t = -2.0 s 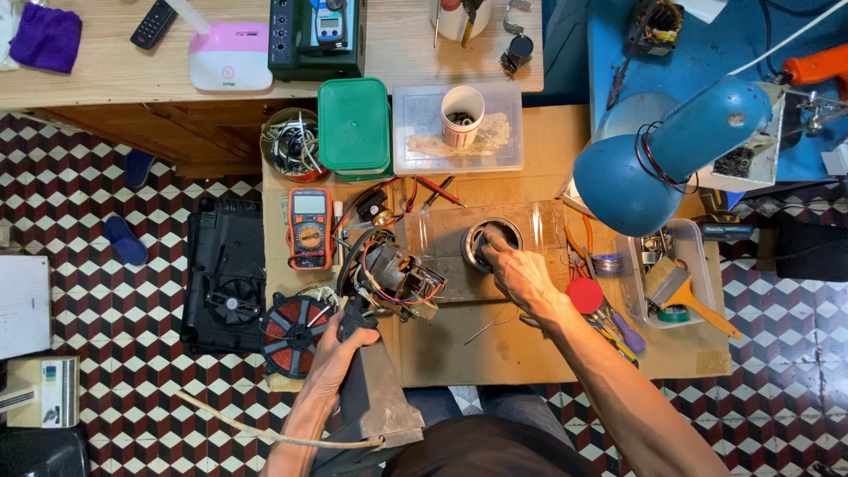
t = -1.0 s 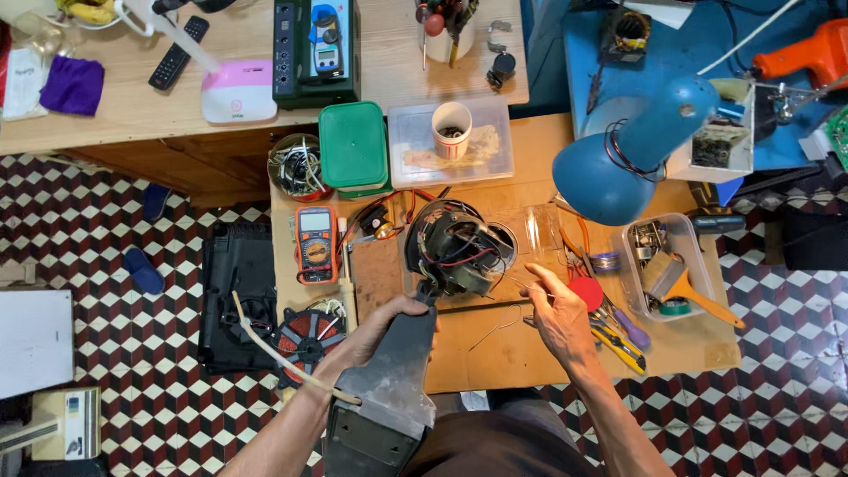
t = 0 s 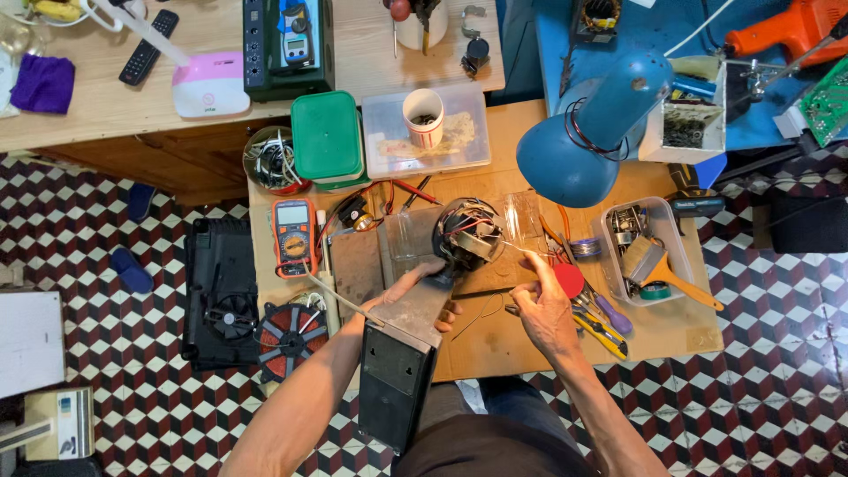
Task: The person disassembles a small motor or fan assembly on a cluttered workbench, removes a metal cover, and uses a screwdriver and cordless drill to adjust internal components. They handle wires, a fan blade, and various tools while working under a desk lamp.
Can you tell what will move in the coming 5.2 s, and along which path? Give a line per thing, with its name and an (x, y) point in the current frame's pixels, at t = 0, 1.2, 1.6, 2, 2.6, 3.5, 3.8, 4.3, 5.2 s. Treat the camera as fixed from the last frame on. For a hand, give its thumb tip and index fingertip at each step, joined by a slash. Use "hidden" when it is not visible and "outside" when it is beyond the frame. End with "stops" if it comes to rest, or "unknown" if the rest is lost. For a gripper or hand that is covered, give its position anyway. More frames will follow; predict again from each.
fan motor assembly with grey stand: (435, 281) (434, 278) (418, 260) (420, 227) (394, 246) (421, 181) (420, 185) (437, 198) (444, 192)
left hand: (437, 266)/(456, 298) (417, 350)/(407, 270) (395, 306)/(410, 236) (393, 256)/(412, 192) (373, 277)/(378, 218) (382, 200)/(429, 156) (391, 202)/(427, 165) (415, 203)/(447, 159) (471, 353)/(461, 330)
right hand: (518, 287)/(528, 250) (544, 259)/(508, 267) (475, 286)/(471, 275) (477, 263)/(474, 253) (459, 277)/(462, 265) (452, 295)/(459, 284) (487, 259)/(503, 255) (494, 258)/(507, 256) (577, 334)/(574, 320)

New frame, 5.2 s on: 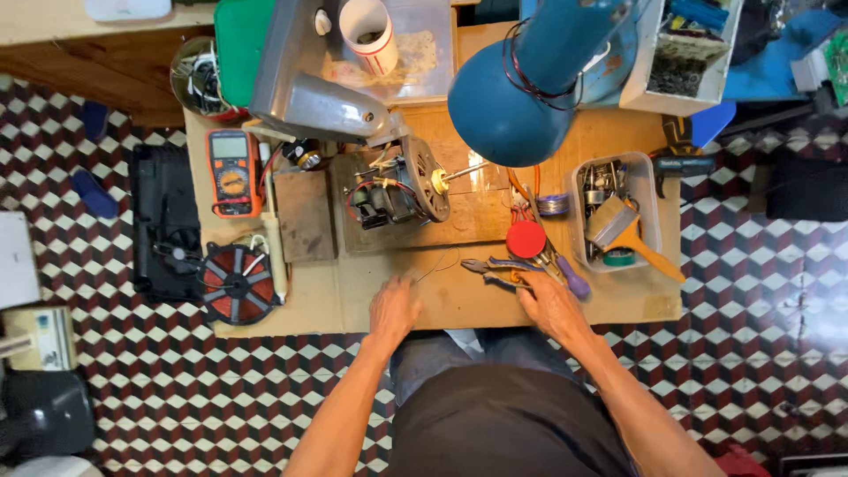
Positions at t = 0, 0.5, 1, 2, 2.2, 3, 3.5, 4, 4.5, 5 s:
thin piece of wire: (432, 270) (472, 282) (527, 175) (487, 169) (481, 168) (475, 169) (474, 168) (473, 166) (460, 163) (462, 155)
left hand: (416, 302)/(409, 278) (455, 295)/(450, 292) (499, 226)/(495, 218) (470, 177)/(471, 166) (471, 178)/(472, 168) (451, 176)/(467, 168) (453, 176)/(465, 169) (450, 172)/(468, 173) (450, 173)/(463, 166) (450, 168)/(457, 163)
right hand: (525, 292)/(525, 277) (486, 292)/(473, 268) (548, 198)/(540, 191) (532, 168)/(498, 153) (520, 163)/(487, 147) (508, 185)/(469, 160) (504, 178)/(474, 161) (497, 177)/(468, 160) (501, 164)/(488, 160) (498, 168)/(472, 155)

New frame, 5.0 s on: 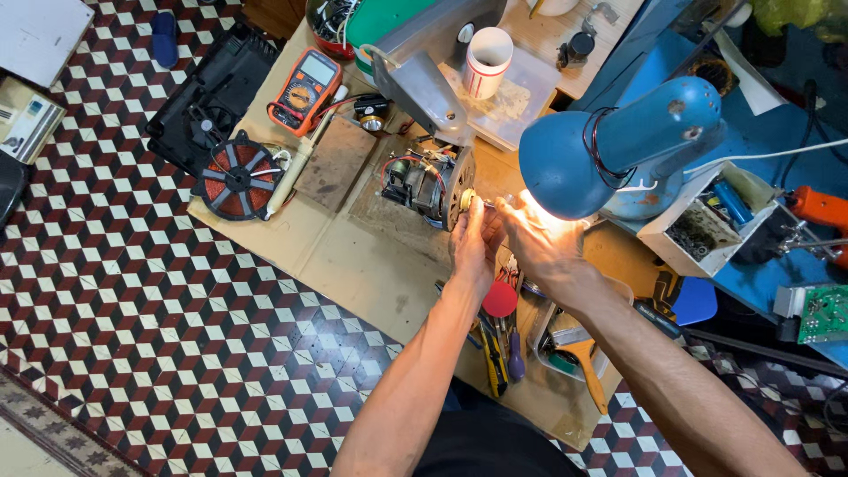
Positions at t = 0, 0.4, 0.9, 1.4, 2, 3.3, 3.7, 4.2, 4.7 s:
thin piece of wire: (490, 203) (486, 200) (489, 200) (487, 198) (487, 195) (490, 202) (470, 253) (406, 302) (352, 275)
left hand: (476, 201)/(484, 203) (473, 201)/(484, 203) (475, 201)/(483, 203) (476, 204)/(483, 204) (476, 200)/(484, 200) (478, 206)/(483, 204) (457, 255)/(464, 250) (363, 279)/(365, 280) (240, 225)/(245, 228)
right hand: (514, 220)/(501, 199) (512, 219)/(498, 203) (507, 222)/(499, 202) (502, 214)/(494, 195) (510, 218)/(492, 202) (509, 224)/(494, 204) (481, 266)/(484, 251) (416, 313)/(418, 302) (349, 282)/(358, 283)

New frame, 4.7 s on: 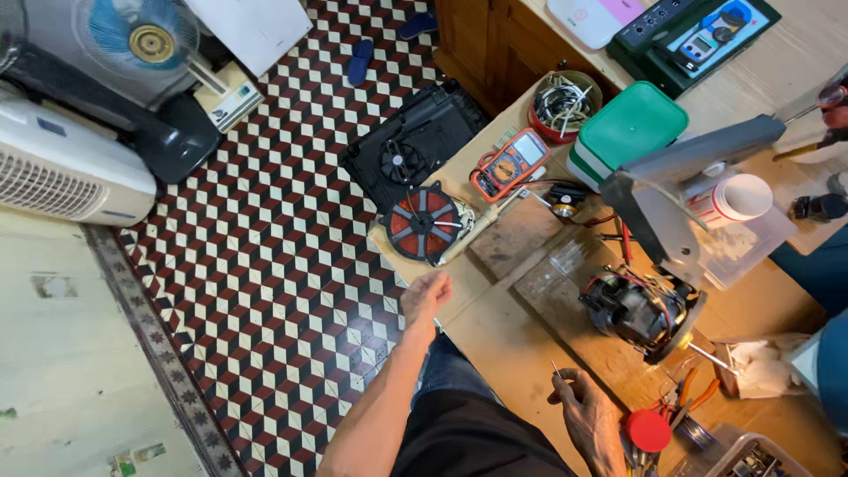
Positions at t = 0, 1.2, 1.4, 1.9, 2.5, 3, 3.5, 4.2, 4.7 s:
round copper induction coil: (423, 223) (451, 243) (440, 239) (441, 242) (428, 234) (411, 211) (381, 133) (453, 98) (441, 143)
thin piece of wire: (555, 370) hidden hidden (538, 382) (544, 389) (527, 394) hidden hidden hidden
left hand: (444, 275)/(444, 278) (467, 196)/(464, 201) (435, 215)/(432, 222) (411, 260)/(403, 271) (408, 253)/(405, 256) (395, 233)/(393, 228) (362, 148)/(365, 147) (421, 111)/(434, 97) (397, 179)/(409, 170)
right hand: (556, 379)/(556, 378) (555, 356)/(561, 356) (557, 373)/(563, 374) (532, 385)/(537, 387) (540, 397)/(545, 399) (528, 404)/(531, 404) (491, 358)/(496, 359) (477, 314)/(481, 320) (479, 301)/(482, 309)

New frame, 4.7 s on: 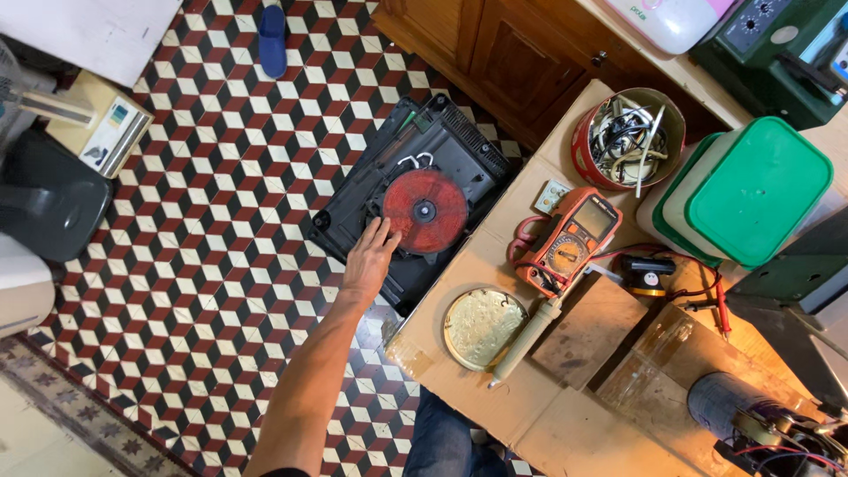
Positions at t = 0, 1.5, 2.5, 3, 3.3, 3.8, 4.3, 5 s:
thin piece of wire: hidden (830, 463) outside outside outside hidden hidden hidden
left hand: (383, 251)/(396, 233) outside outside/(822, 385) (809, 366)/(783, 358) (828, 371)/(798, 362) (833, 384)/(796, 365) (836, 398)/(833, 380) (800, 381)/(794, 364)
right hand: (531, 395)/(532, 394) outside outside outside outside outside outside outside

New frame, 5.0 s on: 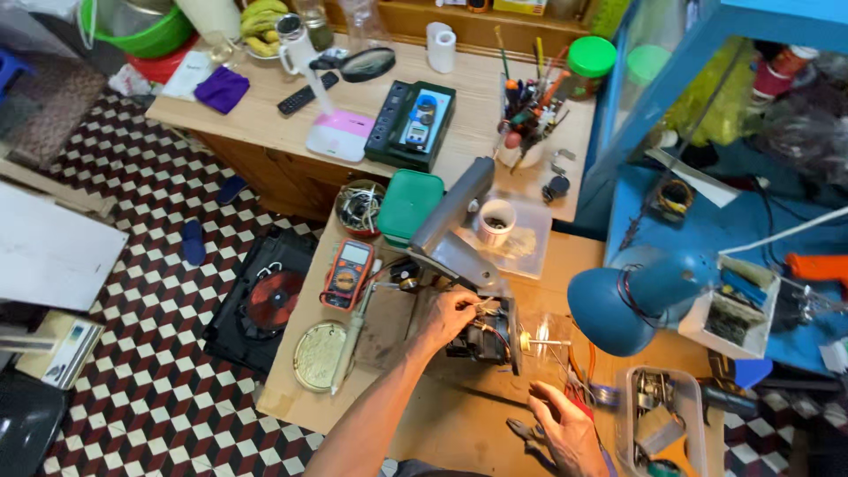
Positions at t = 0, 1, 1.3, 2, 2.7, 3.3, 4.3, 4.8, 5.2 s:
orange-handled pliers: (582, 371) (582, 371) (582, 371) (582, 371) (582, 371) (582, 371) (602, 409) (478, 402) (485, 331)
left hand: (475, 304)/(476, 298) (477, 308)/(479, 304) (492, 307)/(491, 295) (558, 400)/(584, 418) (532, 463)/(523, 446) outside/(480, 475) (596, 408)/(598, 396) (464, 384)/(463, 388) (465, 308)/(465, 300)
right hand: (533, 401)/(535, 385) (539, 429)/(540, 415) (580, 432)/(572, 438) (618, 473)/(624, 447) (605, 442)/(603, 433) (603, 349)/(600, 340) (628, 439)/(609, 432) (461, 420)/(457, 399) (474, 339)/(472, 361)

